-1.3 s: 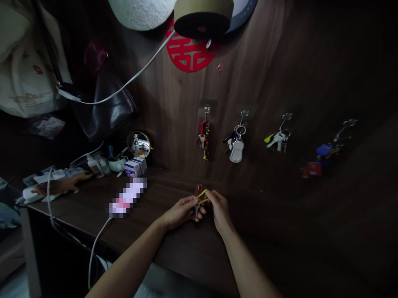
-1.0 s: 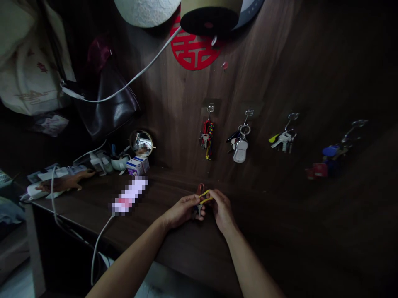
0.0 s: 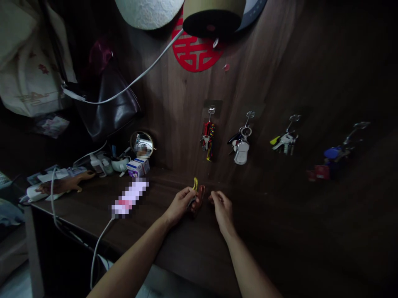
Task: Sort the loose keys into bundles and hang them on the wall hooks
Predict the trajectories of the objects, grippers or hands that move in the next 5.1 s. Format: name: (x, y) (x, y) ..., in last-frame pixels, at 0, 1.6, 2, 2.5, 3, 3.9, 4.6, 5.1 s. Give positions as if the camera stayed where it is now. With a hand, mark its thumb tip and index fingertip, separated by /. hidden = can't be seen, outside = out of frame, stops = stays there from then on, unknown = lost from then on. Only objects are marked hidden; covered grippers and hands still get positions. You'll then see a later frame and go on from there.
keys with yellow cord and blue fob: (194, 190) (206, 138) stops
key with brown leather strap: (198, 201) (198, 201) (198, 201) (198, 201) (205, 203) (201, 189) (211, 207) (216, 211)
left hand: (197, 191)/(197, 198) (209, 135)/(210, 140) (203, 150)/(204, 155) (195, 182)/(195, 182) (201, 215)/(198, 206) (190, 192)/(191, 194) (195, 201)/(200, 205) (204, 222)/(205, 204)
right hand: (212, 191)/(211, 199) (211, 194)/(210, 202) (211, 193)/(208, 200) (211, 193)/(208, 200) (210, 193)/(209, 201) (208, 193)/(206, 201) (207, 195)/(202, 196) (213, 194)/(213, 203)

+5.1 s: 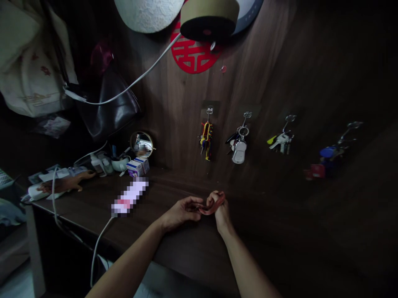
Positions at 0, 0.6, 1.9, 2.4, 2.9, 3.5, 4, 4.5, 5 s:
key with brown leather strap: (211, 206) (201, 195) (206, 132) (205, 129) (205, 127) (204, 130) (206, 129) (203, 137) (202, 137)
left hand: (202, 220)/(203, 203) (198, 200)/(201, 204) (203, 136)/(204, 145) unknown
right hand: (211, 193)/(211, 202) (207, 194)/(203, 197) (215, 188)/(210, 186) (210, 189)/(205, 187) (208, 190)/(203, 190) (208, 191)/(202, 192) (208, 191)/(203, 192) (208, 191)/(203, 192) (212, 190)/(207, 192)

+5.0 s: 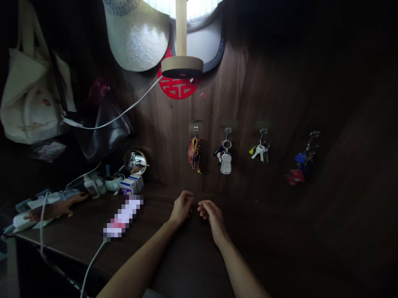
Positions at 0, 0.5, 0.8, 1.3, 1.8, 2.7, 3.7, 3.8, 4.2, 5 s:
keys with yellow cord and blue fob: (197, 154) (197, 154) (197, 154) (197, 154) (197, 154) (197, 154) (197, 154) (197, 154) (197, 154) (196, 146)
key bunch with red straps: (200, 153) (200, 153) (200, 153) (200, 153) (200, 153) (200, 153) (200, 153) (200, 153) (200, 153) (197, 145)
left hand: (192, 198)/(192, 197) (189, 227)/(190, 229) (166, 225)/(171, 205) (118, 227)/(130, 183) (126, 221)/(140, 187) (167, 214)/(168, 185) (190, 213)/(184, 211) (185, 211)/(182, 211) (173, 196)/(174, 173) (198, 149)/(194, 147)
right hand: (203, 202)/(200, 205) (198, 209)/(197, 213) (196, 218)/(191, 205) (217, 222)/(224, 188) (210, 222)/(219, 192) (234, 207)/(225, 185) (212, 207)/(217, 211) (210, 208)/(213, 211) (207, 200)/(209, 182) (205, 152)/(200, 147)

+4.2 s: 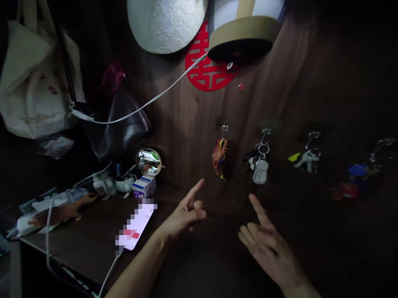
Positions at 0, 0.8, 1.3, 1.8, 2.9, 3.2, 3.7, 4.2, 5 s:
keys with yellow cord and blue fob: (221, 158) (223, 148) (226, 157) hidden hidden hidden hidden (178, 229) (178, 229)
key with brown leather strap: (217, 155) (219, 148) (221, 149) (186, 211) hidden hidden hidden (176, 220) (176, 220)
key bunch with red straps: (224, 157) (226, 148) (229, 159) hidden (174, 214) stops
key bunch with large silver fob: (259, 166) (259, 166) (259, 166) (259, 166) (264, 170) (267, 168) (271, 161) (236, 226) (217, 245)
left hand: (207, 214)/(202, 181) (227, 152)/(221, 149) (232, 145)/(230, 145) (187, 217)/(190, 212) (280, 158)/(266, 154) (281, 154)/(273, 153) (273, 148)/(274, 149) (248, 207)/(241, 203) (239, 222)/(241, 209)
right hand: (256, 226)/(248, 196) (244, 159)/(237, 152) (241, 143)/(230, 130) (268, 174)/(257, 164) (295, 167)/(274, 157) (294, 148)/(275, 134) (294, 148)/(273, 135) (299, 152)/(274, 136) (316, 160)/(299, 144)

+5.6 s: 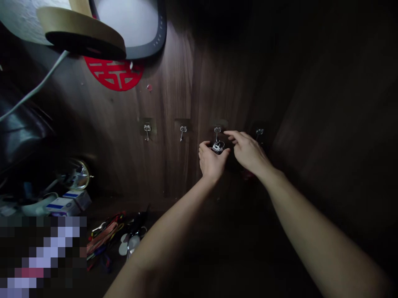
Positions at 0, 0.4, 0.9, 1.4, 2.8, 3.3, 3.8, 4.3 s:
bunch of silver keys: (218, 148) (219, 146) (216, 147) (224, 146) (159, 248) stops
key bunch with blue and red tags: (248, 174) (248, 174) (248, 174) (248, 174) (248, 174) (258, 155) (258, 158) (233, 192)
left hand: (229, 151)/(210, 143) (228, 147)/(222, 145) (230, 147)/(225, 149) (229, 140)/(229, 144) unknown
right hand: (238, 147)/(223, 134) (235, 141)/(219, 132) (234, 140)/(218, 133) (229, 138)/(219, 135) (270, 161)/(270, 145) (265, 160)/(255, 151) (275, 148)/(261, 133) (276, 152)/(261, 136)

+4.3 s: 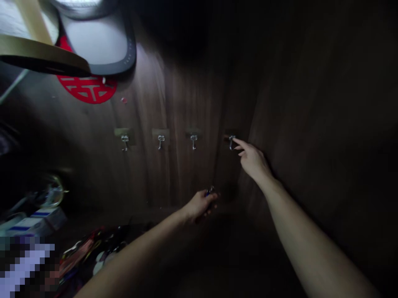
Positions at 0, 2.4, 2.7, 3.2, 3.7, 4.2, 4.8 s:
key bunch with blue and red tags: (210, 197) (126, 252) stops
right hand: (244, 157)/(231, 142) (143, 212)/(130, 243) (146, 207)/(135, 235) (153, 221)/(149, 216) (158, 223)/(154, 224) (159, 220)/(155, 219) (142, 231)/(141, 233)

